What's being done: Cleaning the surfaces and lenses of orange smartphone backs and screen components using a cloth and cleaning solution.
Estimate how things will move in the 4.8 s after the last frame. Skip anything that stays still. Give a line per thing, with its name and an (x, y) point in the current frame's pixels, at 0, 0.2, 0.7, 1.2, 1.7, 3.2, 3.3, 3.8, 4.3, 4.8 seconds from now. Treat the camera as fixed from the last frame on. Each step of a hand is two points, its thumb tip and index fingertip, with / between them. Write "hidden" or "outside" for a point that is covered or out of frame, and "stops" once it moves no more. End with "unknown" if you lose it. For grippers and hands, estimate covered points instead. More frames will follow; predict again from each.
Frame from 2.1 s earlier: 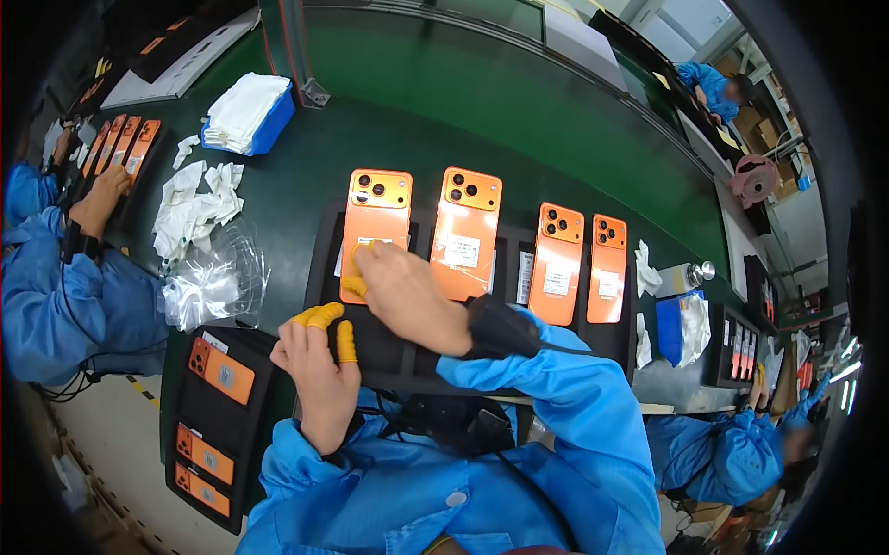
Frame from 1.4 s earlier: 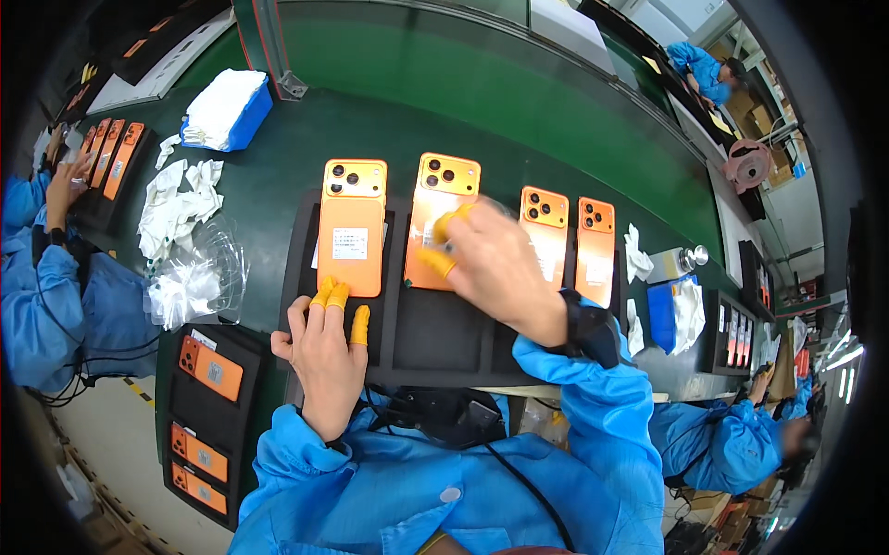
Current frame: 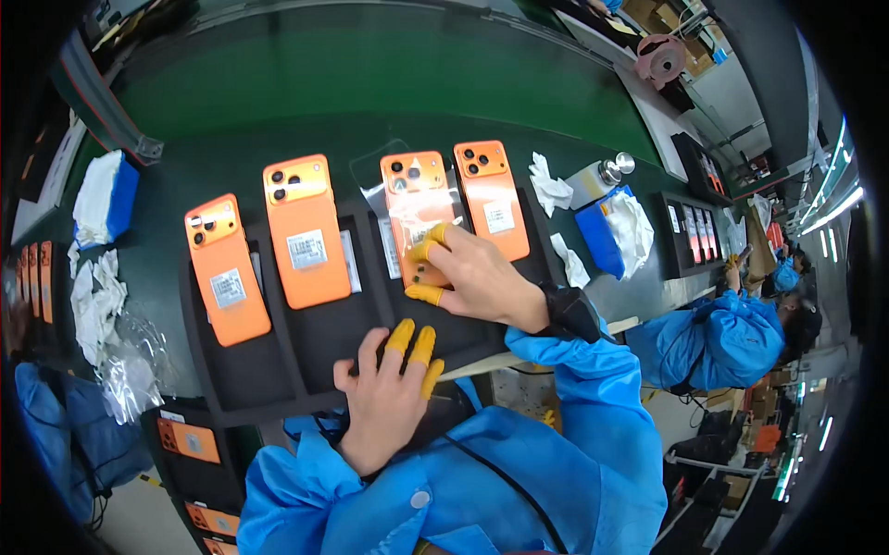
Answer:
clear plastic film: (408, 201) (423, 210) (427, 211) (499, 194) (498, 213) (495, 212) (495, 211) (495, 217) (769, 366) hidden
left hand: (429, 370)/(419, 348) (442, 365)/(429, 343) (457, 349)/(431, 304) (434, 372)/(437, 339) (443, 388)/(448, 350) (481, 371)/(473, 307) (480, 370)/(472, 305) (480, 372)/(467, 311) (478, 378)/(471, 313) (445, 379)/(460, 360)
right hand: (424, 289)/(426, 262) (421, 300)/(421, 275) (474, 204)/(472, 197) (505, 262)/(509, 248) (484, 288)/(485, 273) (492, 287)/(494, 254) (492, 284)/(494, 254) (532, 226)/(527, 218) (714, 389)/(738, 410) (608, 314)/(619, 307)

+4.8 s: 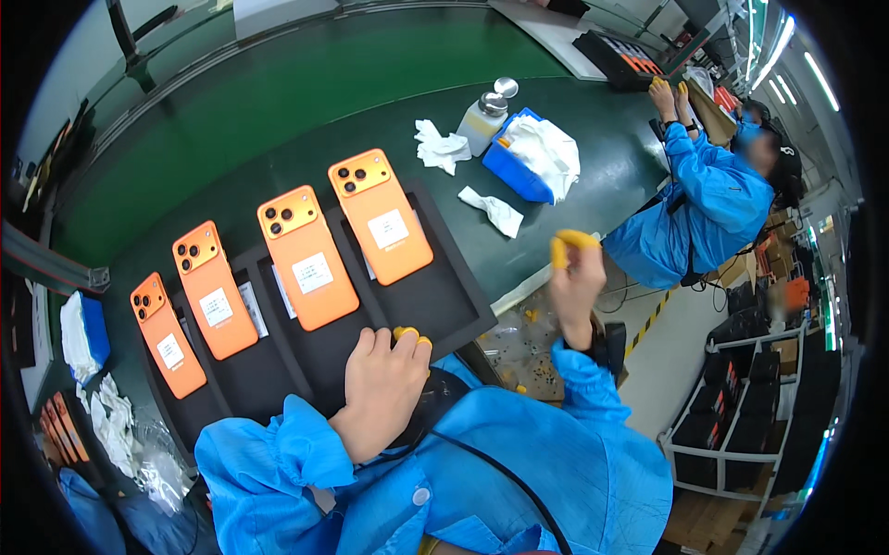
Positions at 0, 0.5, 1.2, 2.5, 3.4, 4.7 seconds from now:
small white cleaning cloth: (493, 211) (381, 219) (334, 221) (323, 219) (323, 242) (338, 236)
left hand: (407, 374)/(412, 351) (346, 242)/(338, 212) (323, 236)/(309, 218) (317, 240)/(323, 222) (268, 235)/(292, 220) (286, 237)/(320, 223)
right hand: (555, 244)/(563, 233) (385, 187)/(371, 186) (352, 206)/(340, 204) (347, 226)/(341, 207) (363, 200)/(346, 195) (349, 245)/(342, 184)

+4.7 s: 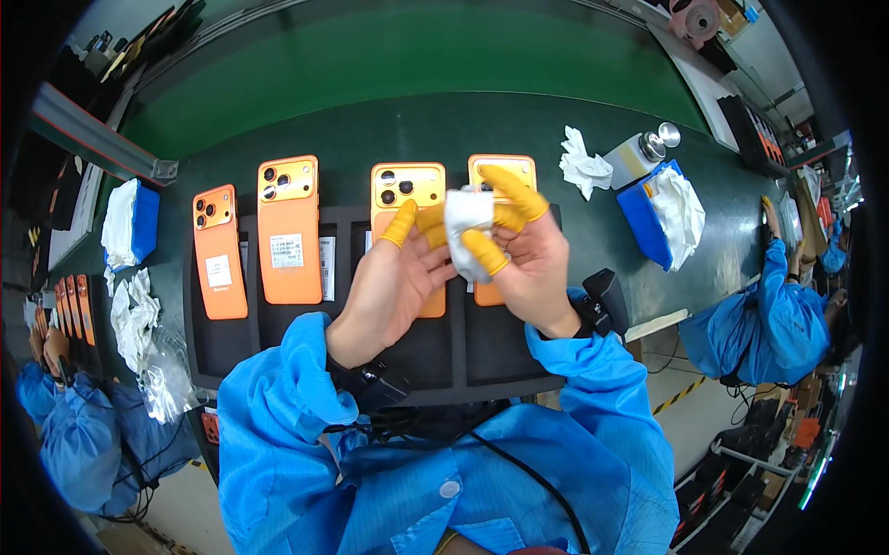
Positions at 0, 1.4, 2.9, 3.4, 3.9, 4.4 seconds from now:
small white cleaning cloth: (468, 229) (672, 111) (639, 125) (481, 149) (469, 189) (489, 176)
left hand: (403, 201)/(441, 197) (496, 278)/(507, 266) (497, 383)/(494, 357) stops
right hand: (472, 239)/(488, 171) (664, 138)/(668, 127) (663, 149)/(657, 129) (507, 161)/(505, 143) (505, 193)/(493, 180) (523, 187)/(510, 171)

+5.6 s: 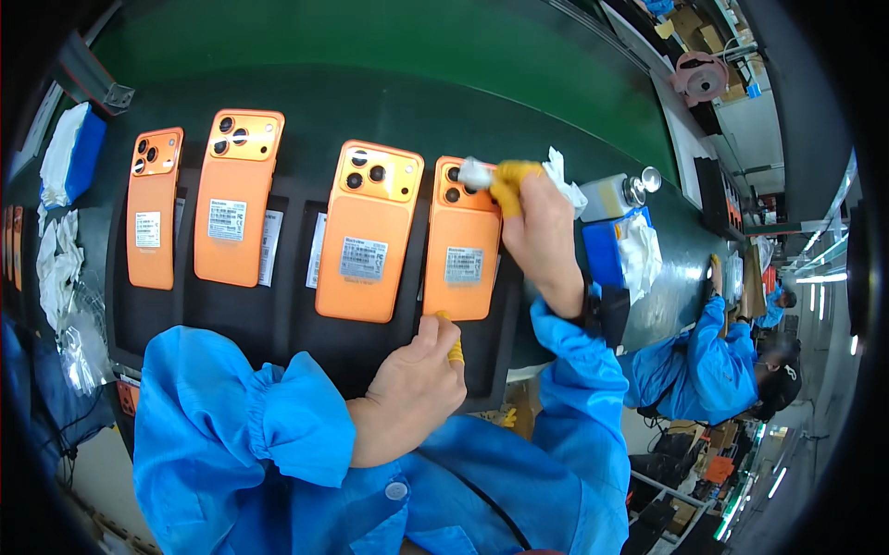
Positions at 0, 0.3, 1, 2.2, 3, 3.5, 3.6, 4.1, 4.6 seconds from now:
small white cleaning cloth: (475, 175) (437, 185) (455, 191) (463, 173) (428, 186) (448, 245) (435, 293) (413, 240) (427, 323)
left hand: (433, 387)/(424, 363) (430, 386)/(421, 361) (436, 387)/(424, 369) (431, 389)/(421, 371) (430, 392)/(423, 367) (417, 394)/(421, 358) (415, 399)/(413, 358) (439, 393)/(426, 363) (355, 408)/(357, 368)
right hand: (501, 201)/(500, 180) (472, 202)/(468, 187) (485, 209)/(485, 195) (492, 197)/(488, 178) (462, 204)/(459, 186) (474, 264)/(473, 247) (468, 305)/(462, 288) (443, 254)/(442, 241) (469, 321)/(458, 316)

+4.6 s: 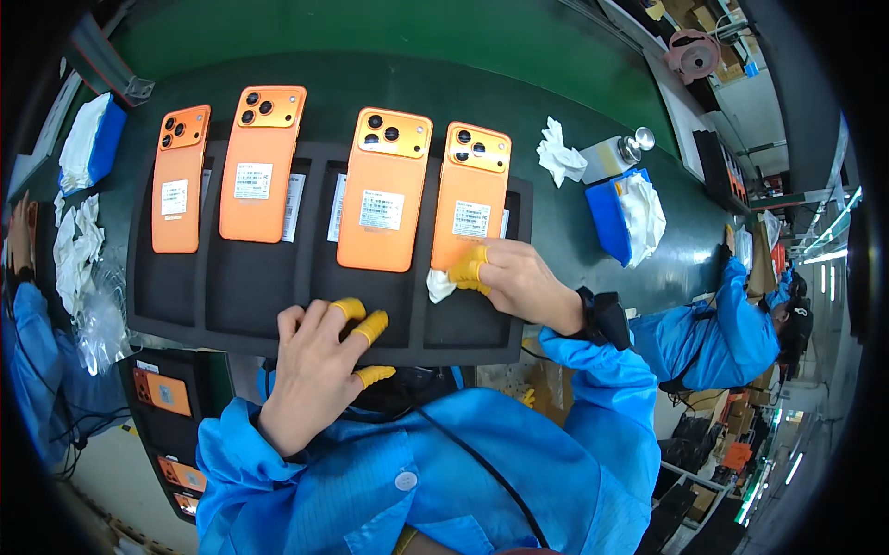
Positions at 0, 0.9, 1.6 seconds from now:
small white cleaning cloth: (440, 284) (369, 133) (352, 142)
left hand: (371, 370)/(373, 327) (390, 343)/(376, 322) (383, 335)/(362, 326)
right hand: (482, 281)/(470, 275) (399, 144)/(396, 130) (387, 160)/(378, 144)

